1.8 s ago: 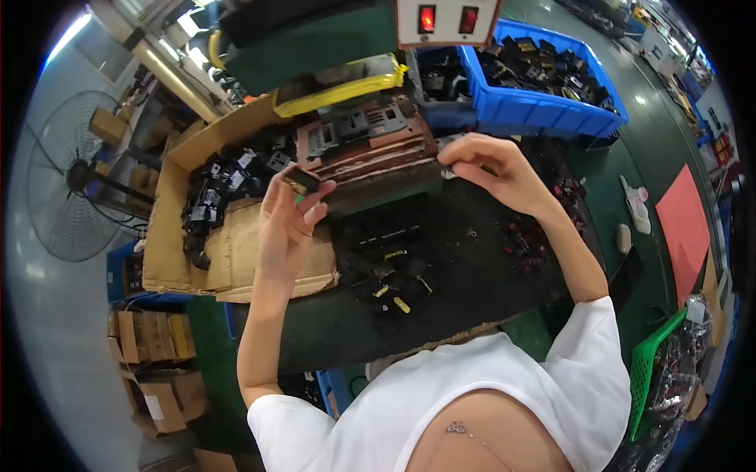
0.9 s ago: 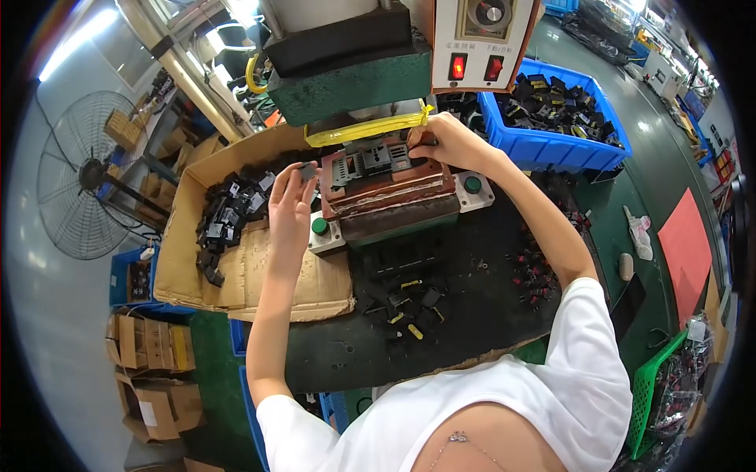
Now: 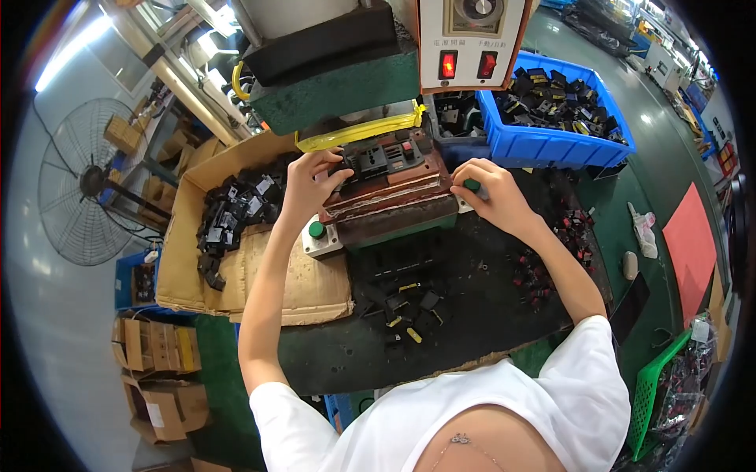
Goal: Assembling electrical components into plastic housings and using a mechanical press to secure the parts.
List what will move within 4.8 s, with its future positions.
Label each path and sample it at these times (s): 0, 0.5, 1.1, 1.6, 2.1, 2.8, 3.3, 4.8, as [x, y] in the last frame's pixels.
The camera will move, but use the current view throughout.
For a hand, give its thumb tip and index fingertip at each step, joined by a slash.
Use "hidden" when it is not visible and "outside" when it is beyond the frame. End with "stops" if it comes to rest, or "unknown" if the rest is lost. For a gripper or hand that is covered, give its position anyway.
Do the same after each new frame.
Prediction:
left hand: [347, 173]/[338, 159] [341, 176]/[331, 166] [328, 176]/[321, 167] [332, 175]/[326, 169] [332, 179]/[330, 169] [318, 248]/[309, 239] [330, 254]/[325, 243] [333, 252]/[325, 236]
right hand: [457, 190]/[463, 184] [459, 187]/[465, 181] [464, 193]/[468, 189] [461, 192]/[466, 188] [461, 192]/[465, 187] [457, 198]/[473, 186] [465, 194]/[480, 185] [470, 193]/[481, 184]

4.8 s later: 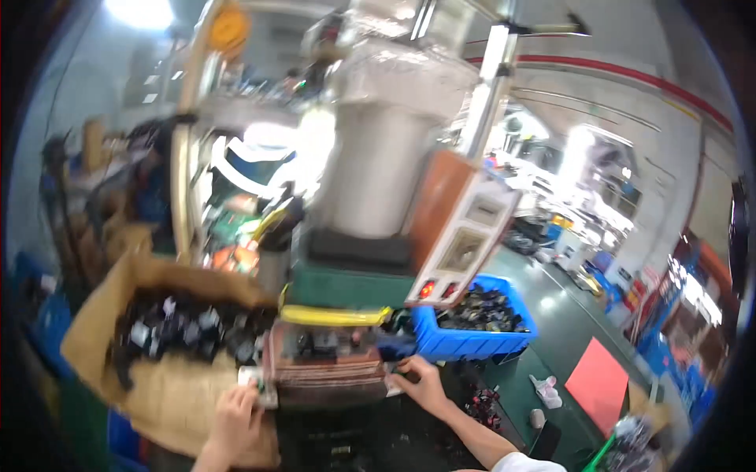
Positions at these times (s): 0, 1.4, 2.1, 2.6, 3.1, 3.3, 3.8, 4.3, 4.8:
left hand: [258, 411]/[254, 395] [268, 419]/[260, 396] [254, 418]/[248, 392] [268, 416]/[261, 393] [259, 414]/[251, 389] [266, 418]/[255, 393] [267, 418]/[251, 384] [265, 415]/[248, 379] [270, 414]/[259, 384]

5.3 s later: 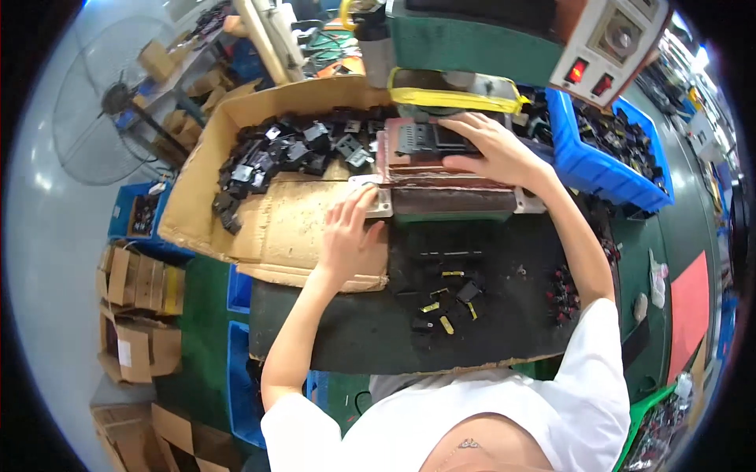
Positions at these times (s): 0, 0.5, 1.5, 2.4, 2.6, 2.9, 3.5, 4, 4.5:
black slotted faceplate panel: [442, 138] [430, 158] [442, 243] hidden hidden hidden hidden hidden [445, 238]
left hand: [379, 224]/[373, 189] [375, 222]/[371, 195] [394, 263]/[388, 251] [405, 234]/[404, 215] [374, 229]/[364, 215] [355, 224]/[334, 222] [351, 219]/[336, 216] [355, 218]/[339, 215] [394, 249]/[386, 235]
right hand: [450, 160]/[444, 120] [449, 188]/[438, 143] [488, 243]/[491, 232] [438, 229]/[442, 216] [434, 227]/[437, 215] [437, 227]/[439, 216] [440, 226]/[441, 214] [446, 226]/[449, 214] [478, 248]/[483, 241]

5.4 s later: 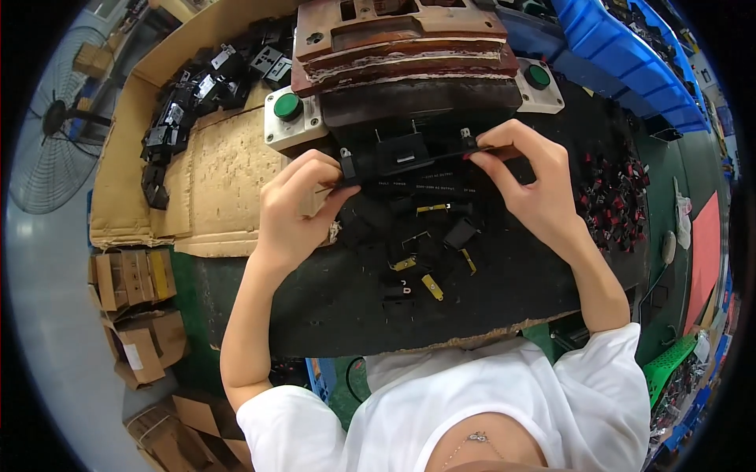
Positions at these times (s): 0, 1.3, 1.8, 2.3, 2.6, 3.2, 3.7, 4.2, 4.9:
black slotted faceplate panel: [404, 164] [410, 170] [399, 167] [383, 188] [380, 186] [71, 314] hidden hidden hidden
red rocker switch: hidden [483, 164] [473, 170] [460, 189] [467, 178] hidden hidden hidden hidden
square black socket module: hidden hidden hidden hidden hidden hidden [173, 121] [152, 106] [187, 130]
left hand: [348, 188]/[334, 181] [291, 165]/[323, 156] [301, 163]/[331, 171] [391, 206]/[401, 243] [395, 208]/[406, 240] [90, 326]/[113, 275] [172, 126]/[164, 96] [166, 90]/[155, 83] [189, 110]/[190, 98]
right hand: [478, 158]/[485, 145] [496, 148]/[476, 149] [485, 156]/[476, 155] [476, 174]/[477, 177] [487, 160]/[481, 163] [521, 120]/[502, 151] [463, 189]/[460, 162] [442, 186]/[443, 158] [442, 179]/[440, 158]

